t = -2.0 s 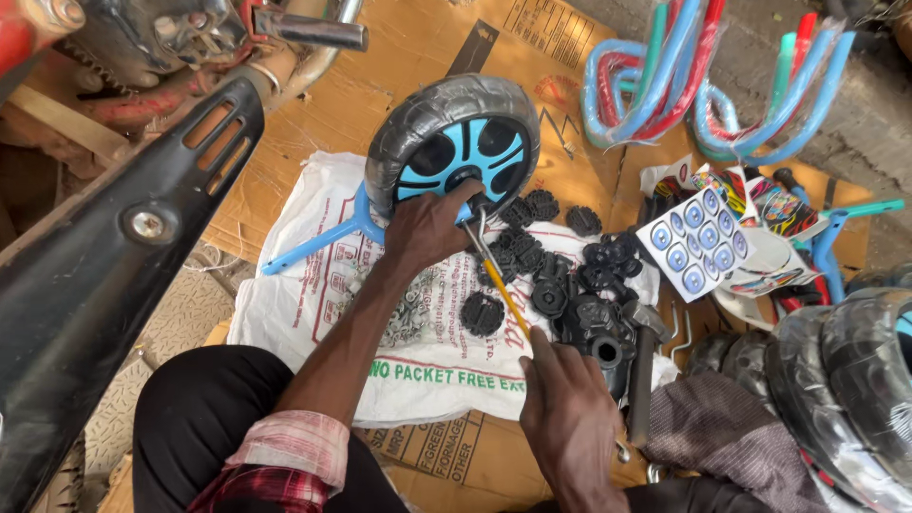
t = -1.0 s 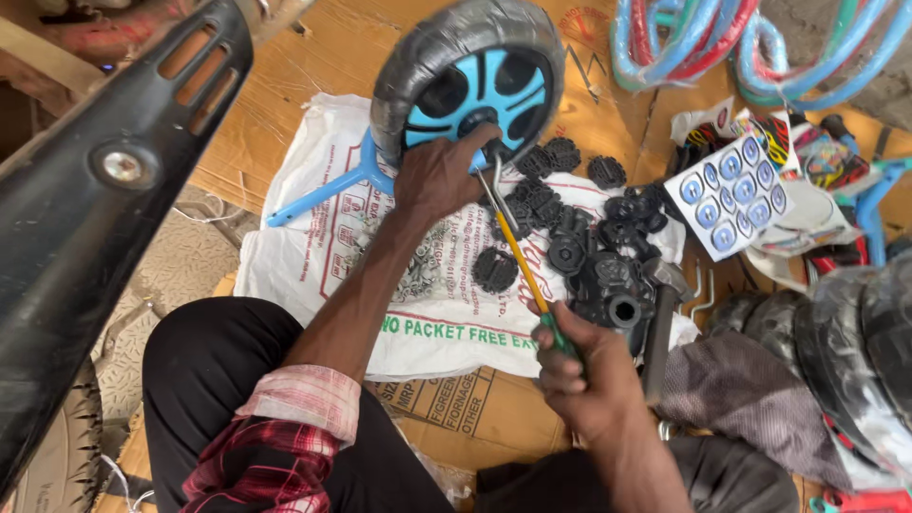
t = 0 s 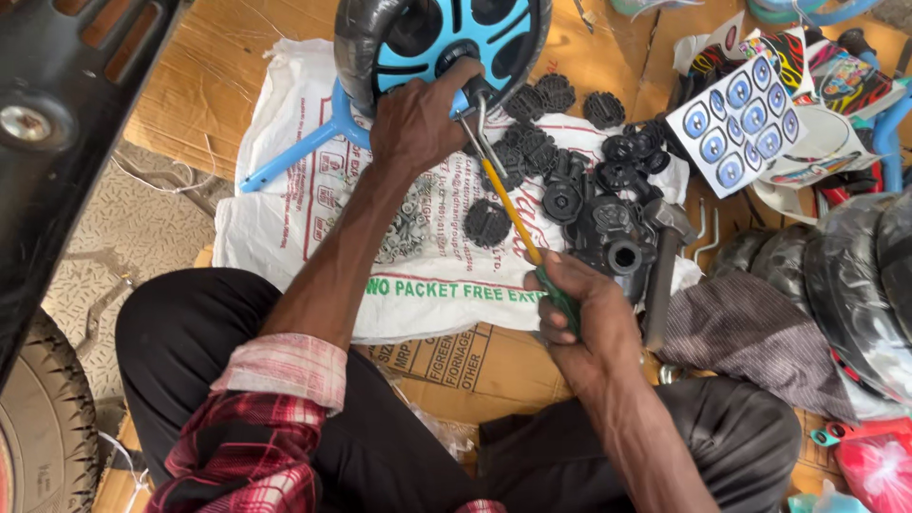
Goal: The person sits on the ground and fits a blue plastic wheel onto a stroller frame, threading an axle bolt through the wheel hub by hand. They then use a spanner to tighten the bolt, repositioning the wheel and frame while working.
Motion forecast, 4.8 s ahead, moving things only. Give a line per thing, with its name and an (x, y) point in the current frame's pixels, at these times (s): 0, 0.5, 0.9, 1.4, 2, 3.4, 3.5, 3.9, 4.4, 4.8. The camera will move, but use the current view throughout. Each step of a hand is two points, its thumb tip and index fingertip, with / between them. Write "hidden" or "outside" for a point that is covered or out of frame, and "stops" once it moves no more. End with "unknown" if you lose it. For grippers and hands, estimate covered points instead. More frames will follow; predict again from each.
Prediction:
blue-spoked wheel with blue fork: (443, 36) (431, 16) (434, 32) (456, 32) (421, 65) (418, 32) (428, 12) outside (390, 83) (360, 106)
yellow screwdriver with green handle: (524, 239) (617, 241) (550, 240) stops
black plastic pedal: (486, 222) (486, 222) (479, 219) (607, 74) (583, 44) (570, 12) (586, 1) outside (522, 61) (495, 56)
left hand: (490, 117)/(472, 77) (481, 93)/(468, 56) (467, 80)/(460, 29) (494, 30)/outside (490, 97)/(483, 22) (510, 82)/(451, 2) (520, 62)/outside (530, 38)/outside (487, 109)/(433, 37) (465, 103)/(409, 37)
right hand: (556, 263)/(536, 254) (612, 279)/(633, 258) (468, 244)/(496, 205) (613, 91)/(638, 64) (599, 55)/(631, 16) (578, 61)/outside (594, 42)/outside outside (527, 83)/(535, 57) (502, 82)/(509, 54)

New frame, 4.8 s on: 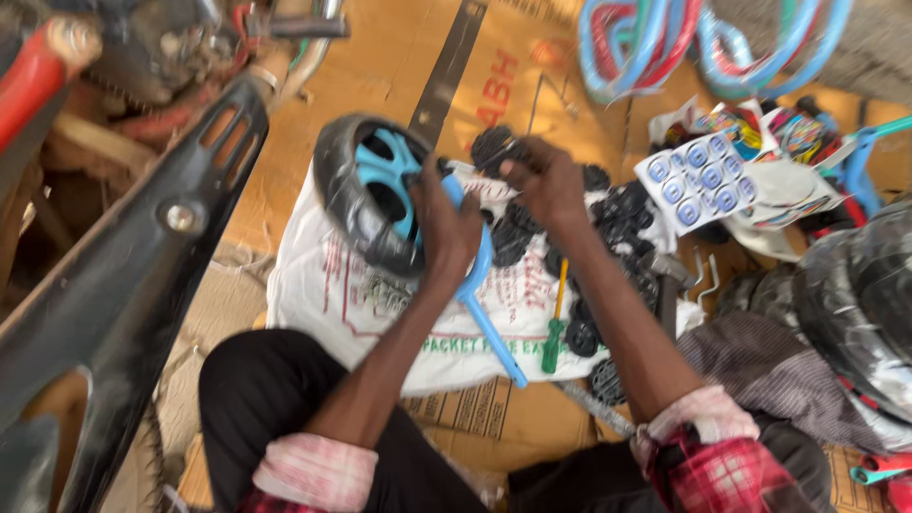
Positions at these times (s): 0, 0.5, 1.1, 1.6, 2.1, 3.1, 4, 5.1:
blue-spoked wheel with blue fork: (392, 195) (393, 199) (371, 179) (372, 180) (375, 185) stops
black plastic pedal: (497, 150) (500, 155) (461, 99) (466, 102) (471, 115) (468, 120) stops
small silver nut: hidden hidden hidden hidden hidden (513, 162) (491, 122) (487, 124)
left hand: (477, 186)/(429, 142) (491, 164)/(471, 162) (454, 118)/(447, 98) (456, 121)/(447, 89) (466, 120)/(452, 122) (468, 125)/(463, 109) (473, 124)/(464, 124) (481, 116)/(464, 105)
right hand: (506, 167)/(509, 146) (513, 180)/(531, 141) (504, 269)/(505, 259) (469, 284)/(464, 272) (460, 294)/(457, 285) (516, 173)/(518, 154) (496, 130)/(501, 126) (491, 125)/(494, 120)

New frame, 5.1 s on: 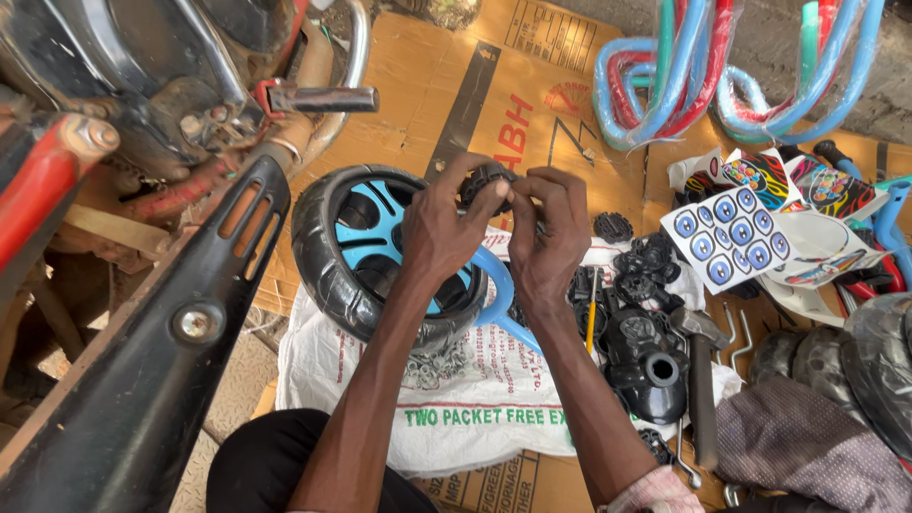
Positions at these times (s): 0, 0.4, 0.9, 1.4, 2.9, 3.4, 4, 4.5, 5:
blue-spoked wheel with blue fork: (388, 254) (390, 256) (389, 257) (388, 258) (441, 227) (511, 270) (449, 281) (454, 263) (442, 197)
black plastic pedal: (487, 188) (488, 189) (490, 191) (488, 191) (518, 90) (410, 210) (357, 292) (356, 282) hidden
left hand: (507, 183)/(487, 167) (509, 182)/(489, 177) (505, 184)/(488, 176) (503, 182)/(485, 177) (526, 101)/(497, 90) (450, 193)/(460, 199) (426, 234)/(439, 244) (421, 223)/(437, 235) (320, 145)/(398, 158)
right hand: (518, 191)/(521, 187) (513, 196)/(518, 189) (512, 196)/(521, 190) (514, 197)/(516, 186) (530, 397)/(526, 384) (652, 339)/(629, 333) (584, 243)/(567, 248) (590, 239)/(577, 239) (552, 237)/(539, 227)

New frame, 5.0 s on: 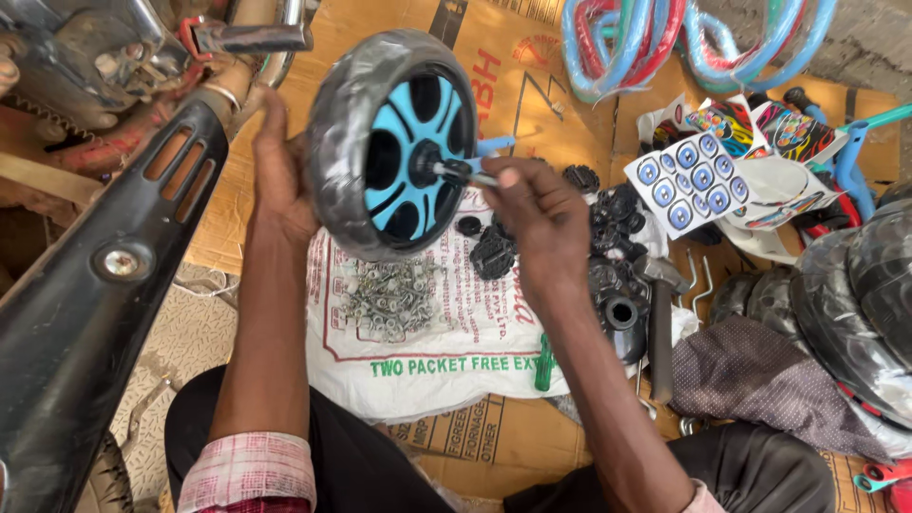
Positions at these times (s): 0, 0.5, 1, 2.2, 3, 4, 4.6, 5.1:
blue-spoked wheel with blue fork: (395, 145) (397, 172) (401, 165) (410, 157) (415, 181) stops
black plastic pedal: (493, 254) (493, 254) (492, 262) (553, 188) (525, 185) (533, 178) stops
left hand: (266, 93)/(352, 109) (432, 192)/(449, 149) (466, 199)/(465, 185) (492, 188)/(488, 163) (519, 189)/(509, 161) (522, 178)/(505, 163) (521, 178)/(505, 168) (521, 178)/(507, 156)
right hand: (504, 179)/(493, 171) (483, 232)/(483, 190) (489, 280)/(508, 244) (535, 193)/(571, 193) (486, 304)/(475, 288) (475, 317)/(459, 305) (479, 305)/(473, 305) (494, 299)/(492, 302)

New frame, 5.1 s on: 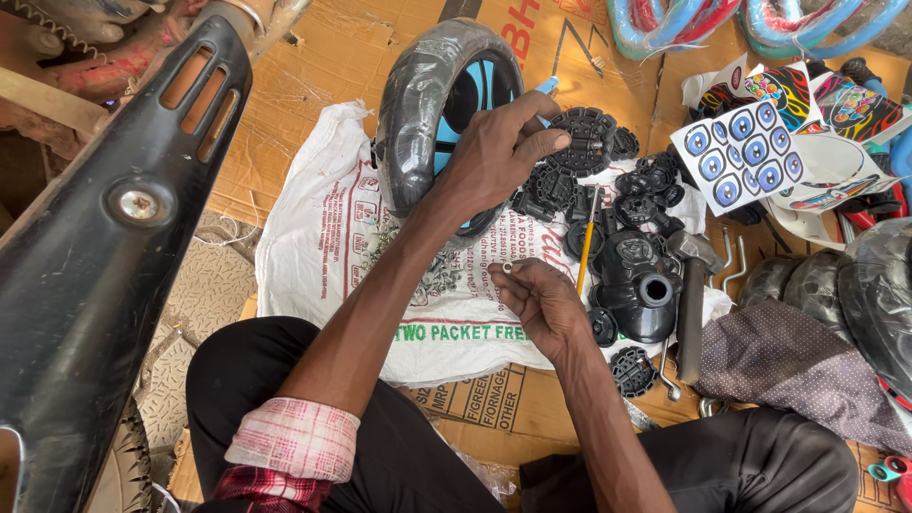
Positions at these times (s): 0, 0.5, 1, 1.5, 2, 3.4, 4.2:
black plastic pedal: (581, 140) (573, 138) (575, 144) (574, 144) (578, 142) (578, 142) (561, 182)
small silver nut: (507, 266) (531, 238) (562, 201) (605, 150) hidden hidden hidden
left hand: (571, 137)/(555, 111) (563, 140)/(556, 108) (576, 150)/(562, 120) (592, 147)/(577, 126) (590, 146)/(577, 126) (592, 151)/(577, 124) (448, 69)/(363, 14)
right hand: (519, 267)/(516, 270) (474, 256)/(474, 251) (598, 219)/(595, 207) (607, 163)/(616, 157) (599, 158)/(610, 157) (603, 162)/(606, 174) (670, 214)/(645, 218)

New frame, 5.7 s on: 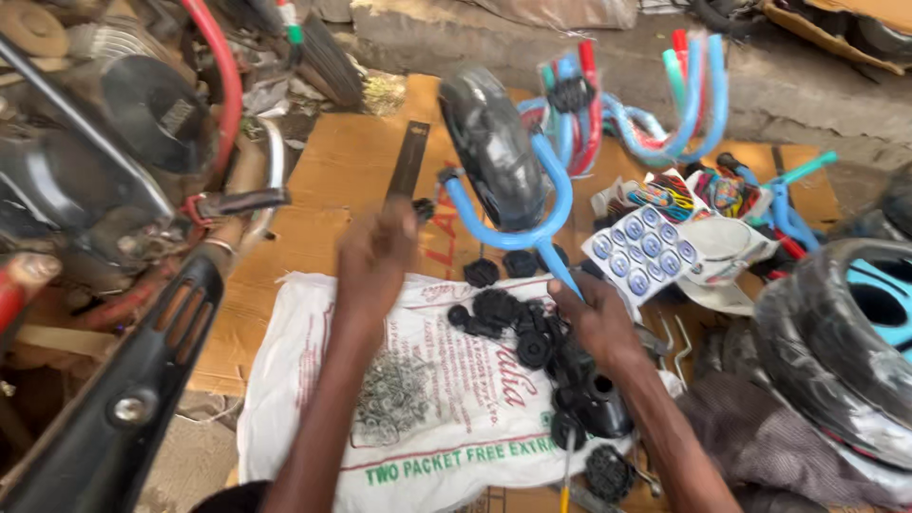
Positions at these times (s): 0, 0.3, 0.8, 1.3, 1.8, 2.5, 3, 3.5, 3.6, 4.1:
blue-spoked wheel with blue fork: (493, 150) (472, 128) (432, 84) (369, 121) (380, 123) stops
black plastic pedal: (423, 209) (401, 184) (363, 102) hidden hidden hidden hidden hidden hidden hidden
black plastic pedal: (571, 94) (540, 86) (501, 82) (428, 93) (429, 89) (429, 89) hidden hidden hidden hidden
blue-spoked wheel with black tire: (869, 311) (869, 311) (869, 311) (869, 311) (869, 311) (869, 311) outside (796, 253) (628, 266) (446, 296)
left hand: (412, 232)/(410, 220) (449, 336)/(437, 328) (436, 377)/(412, 348) (430, 378)/(410, 353) (431, 370)/(412, 349) (432, 353)/(420, 326) (413, 349)/(404, 331) (405, 313)/(446, 316) (410, 321)/(466, 320) (408, 332)/(416, 327)
right hand: (551, 286)/(552, 299) (514, 241)/(512, 255) (415, 169)/(415, 178) (316, 229)/(331, 229) (392, 289)/(397, 290) (564, 508)/(554, 474) (831, 416)/outside (746, 382)/(776, 325) (626, 390)/(634, 336) (670, 356)/(681, 359)

